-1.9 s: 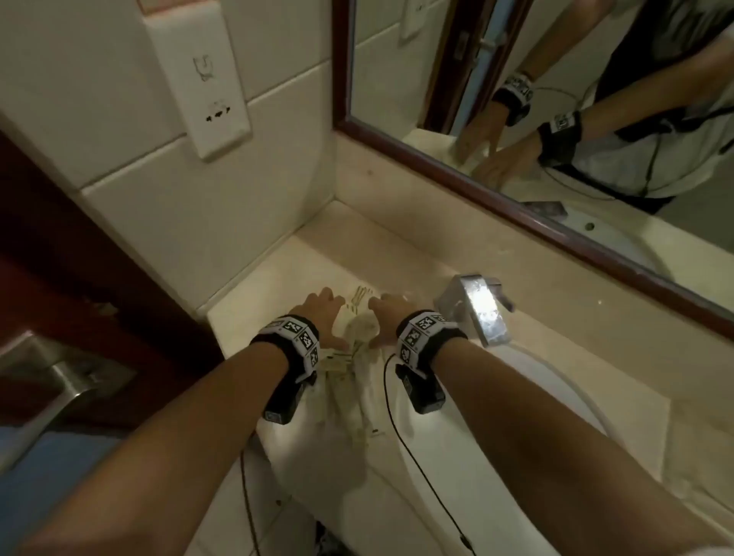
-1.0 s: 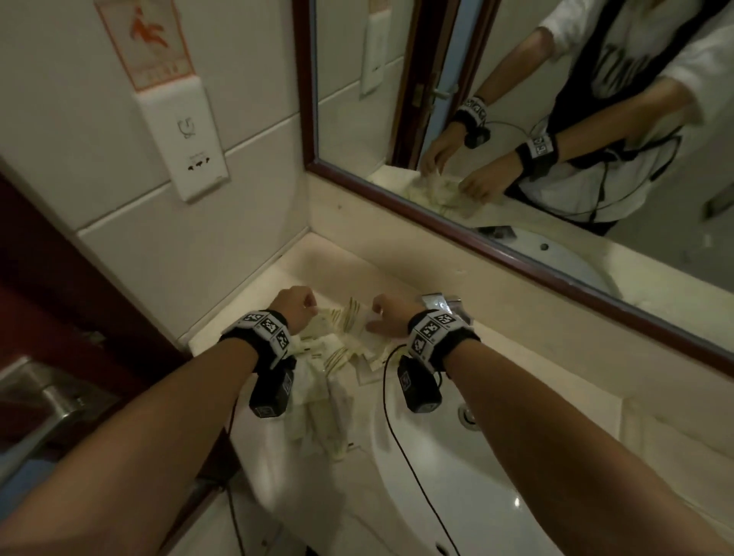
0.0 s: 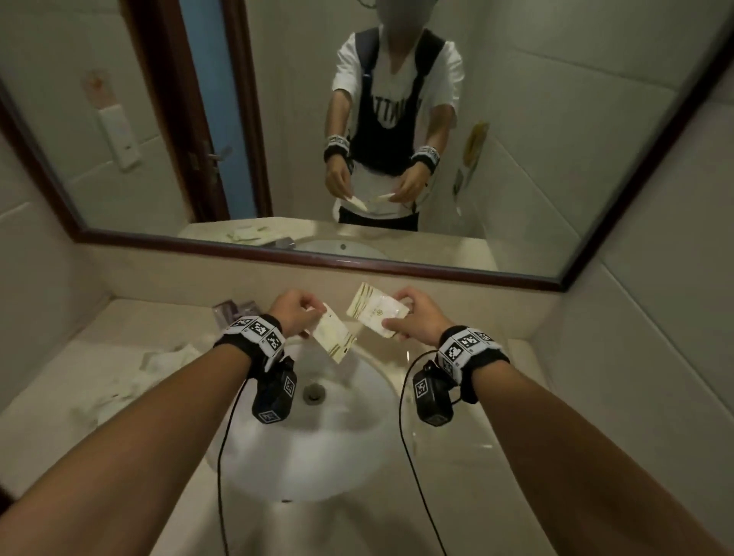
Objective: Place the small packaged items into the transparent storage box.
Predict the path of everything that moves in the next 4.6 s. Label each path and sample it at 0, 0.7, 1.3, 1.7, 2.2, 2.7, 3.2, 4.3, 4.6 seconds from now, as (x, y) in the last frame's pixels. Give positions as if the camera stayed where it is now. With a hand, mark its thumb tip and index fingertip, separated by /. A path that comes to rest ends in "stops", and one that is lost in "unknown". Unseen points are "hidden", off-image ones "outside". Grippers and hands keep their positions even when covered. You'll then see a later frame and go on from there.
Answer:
cream sachet with gold stripes: (376, 310) (470, 398) (439, 390) (442, 388) (449, 394) (449, 394) (449, 394) (449, 394) hidden
cream sachet with gold stripes: (333, 334) (401, 358) (383, 369) (395, 370) (435, 386) (444, 397) (442, 389) (428, 387) (428, 387)
left hand: (317, 313)/(324, 316) (390, 345)/(393, 344) (369, 358)/(375, 355) (381, 364)/(386, 357) (420, 387)/(425, 376) (430, 405)/(434, 395) (423, 390)/(427, 384) (407, 357)/(406, 363) (371, 339)/(369, 342)
right hand: (386, 325)/(392, 303) (480, 395)/(487, 402) (453, 401)/(450, 399) (459, 401)/(458, 403) (492, 383)/(486, 393) (509, 382)/(506, 391) (504, 375)/(500, 384) (472, 350)/(472, 354) (436, 334)/(436, 337)

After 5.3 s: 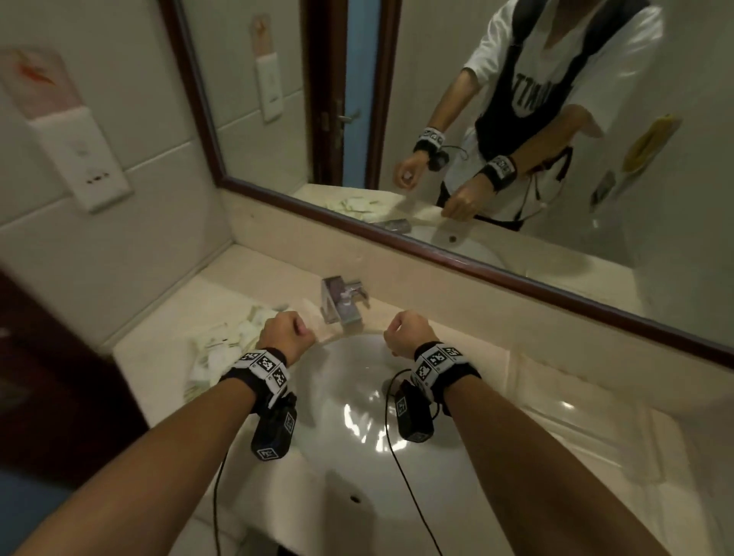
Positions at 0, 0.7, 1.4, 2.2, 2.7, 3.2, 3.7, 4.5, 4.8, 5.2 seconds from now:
cream sachet with gold stripes: hidden (242, 334) (242, 334) (246, 322) (251, 313) (300, 295) (442, 336) (614, 464) (608, 480) (581, 464)
cream sachet with gold stripes: hidden (213, 343) (213, 343) (213, 339) (223, 332) (265, 293) (396, 322) (519, 395) (517, 398) (512, 398)
left hand: (311, 337)/(305, 338) (198, 352)/(192, 350) (175, 366)/(168, 363) (217, 350)/(197, 343) (214, 333)/(212, 330) (251, 294)/(243, 301) (384, 320)/(379, 328) (512, 386)/(513, 392) stops
right hand: (389, 331)/(388, 336) (250, 339)/(266, 339) (215, 361)/(232, 357) (240, 331)/(255, 323) (259, 319)/(263, 311) (304, 297)/(307, 299) (445, 346)/(453, 344) (597, 454)/(601, 455) (595, 479)/(595, 479) (572, 476)/(567, 473)

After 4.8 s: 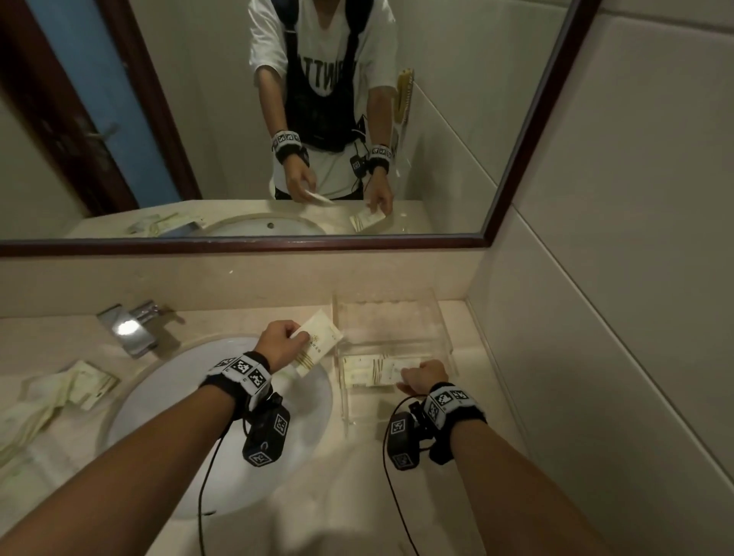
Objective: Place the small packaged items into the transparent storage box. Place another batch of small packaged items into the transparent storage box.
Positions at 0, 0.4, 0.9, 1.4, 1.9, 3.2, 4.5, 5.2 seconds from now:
cream sachet with gold stripes: (396, 370) (376, 368) (369, 363) (380, 358) (380, 358) hidden hidden hidden
cream sachet with gold stripes: (317, 342) (314, 343) (319, 343) (335, 344) (361, 360) (364, 365) (357, 364) (357, 364)
left hand: (304, 335)/(305, 340) (303, 336)/(303, 341) (309, 334)/(309, 339) (327, 340)/(323, 343) (355, 366)/(347, 360) (378, 377)/(377, 380) (298, 341)/(295, 343) (97, 384)/(92, 383)
right hand: (402, 374)/(407, 375) (390, 382)/(391, 381) (375, 379)/(383, 371) (393, 377)/(394, 375) (427, 357)/(428, 353) (442, 346)/(441, 342) (348, 336)/(351, 328) (173, 371)/(179, 366)

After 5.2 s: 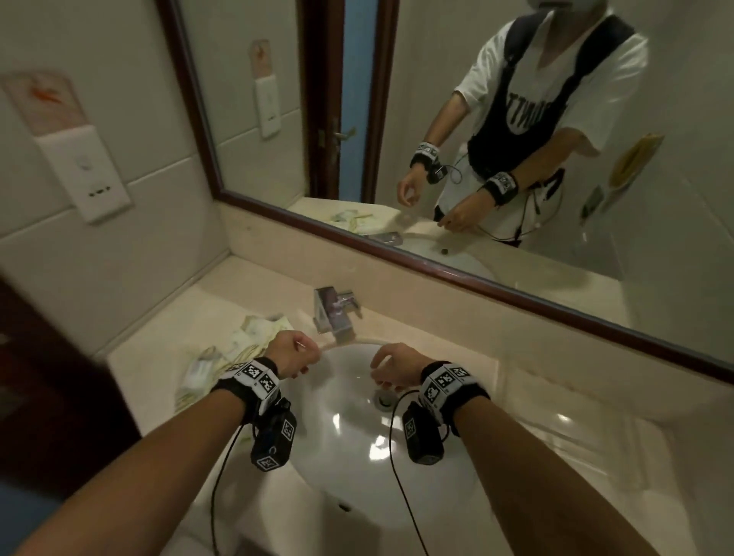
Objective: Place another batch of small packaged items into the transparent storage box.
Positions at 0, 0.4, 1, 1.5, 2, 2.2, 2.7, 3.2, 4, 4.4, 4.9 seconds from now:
cream sachet with gold stripes: hidden (252, 324) (244, 317) (244, 316) (248, 317) (251, 318) (252, 315) (403, 368) (620, 509) (608, 490) (597, 481)
cream sachet with gold stripes: hidden (228, 339) (227, 339) (231, 339) (233, 340) (220, 330) (214, 324) (361, 337) (533, 425) (527, 420) (536, 426)
left hand: (317, 356)/(315, 354) (248, 368)/(246, 367) (224, 350)/(215, 346) (231, 352)/(221, 335) (217, 336)/(219, 339) (205, 327)/(208, 332) (200, 315)/(202, 320) (345, 325)/(347, 324) (517, 404)/(519, 406) (507, 401)/(512, 406) (517, 405)/(522, 411)
right hand: (372, 372)/(374, 368) (305, 370)/(309, 367) (262, 337)/(272, 321) (258, 336)/(266, 319) (265, 322)/(268, 322) (264, 318)/(272, 322) (277, 315)/(280, 313) (423, 355)/(420, 360) (640, 519)/(642, 530) (621, 507)/(623, 491) (628, 514)/(626, 507)

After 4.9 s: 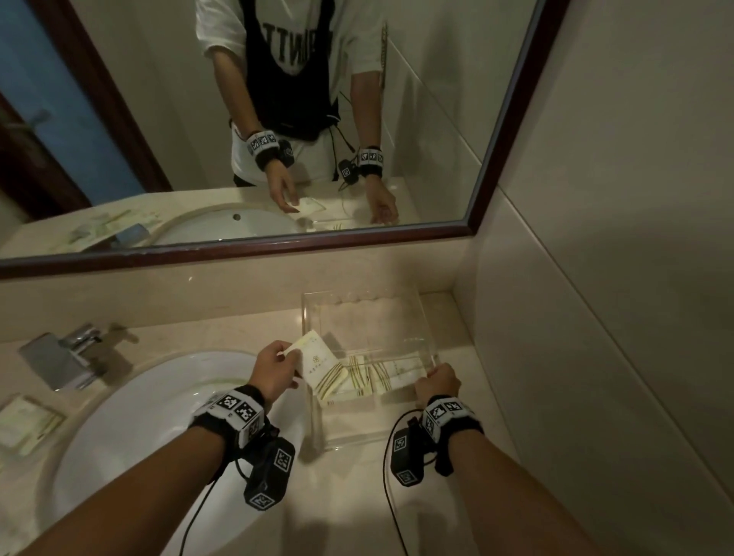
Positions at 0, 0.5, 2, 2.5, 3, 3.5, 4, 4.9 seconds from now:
cream sachet with gold stripes: (318, 363) (363, 376) (402, 377) (401, 376) (407, 367) stops
left hand: (295, 354)/(300, 357) (343, 376)/(345, 366) (411, 399)/(395, 384) (418, 409)/(423, 408) (408, 395)/(418, 400) (319, 362)/(325, 369) (142, 392)/(152, 396) outside
right hand: (429, 384)/(429, 379) (430, 382)/(429, 377) (459, 385)/(460, 382) (457, 388)/(459, 386) (444, 384)/(445, 382) (348, 356)/(350, 355) (182, 380)/(185, 379) outside/(5, 436)

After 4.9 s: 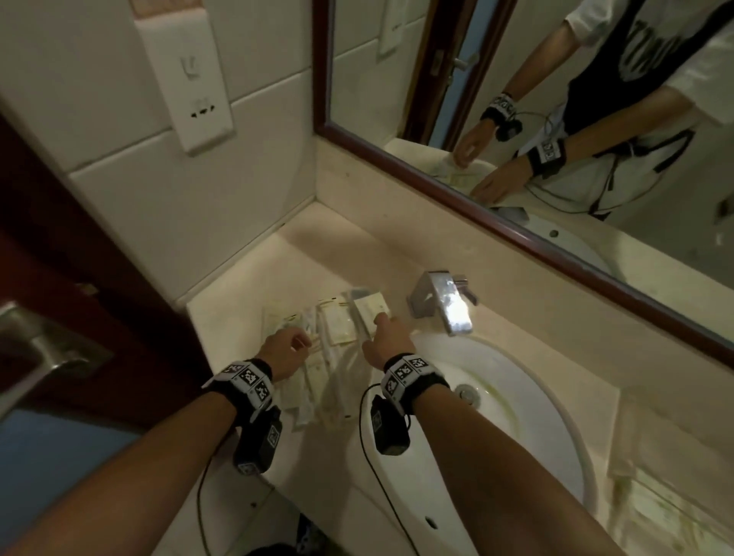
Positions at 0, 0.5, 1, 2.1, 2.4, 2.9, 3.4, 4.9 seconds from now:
cream sachet with gold stripes: (372, 311) (373, 310) (390, 297) (485, 334) (585, 385) outside outside outside
cream sachet with gold stripes: (338, 322) (339, 318) (345, 317) (427, 316) (513, 357) (665, 447) outside (701, 514)
left hand: (307, 349)/(310, 347) (339, 339)/(339, 316) (345, 327)/(343, 305) (426, 316)/(420, 323) (520, 358)/(515, 349) (677, 458)/(672, 445) outside (713, 519)/(713, 510)
right hand: (368, 341)/(376, 324) (371, 326)/(381, 316) (402, 309)/(400, 315) (505, 350)/(506, 357) (606, 403)/(604, 408) outside outside outside

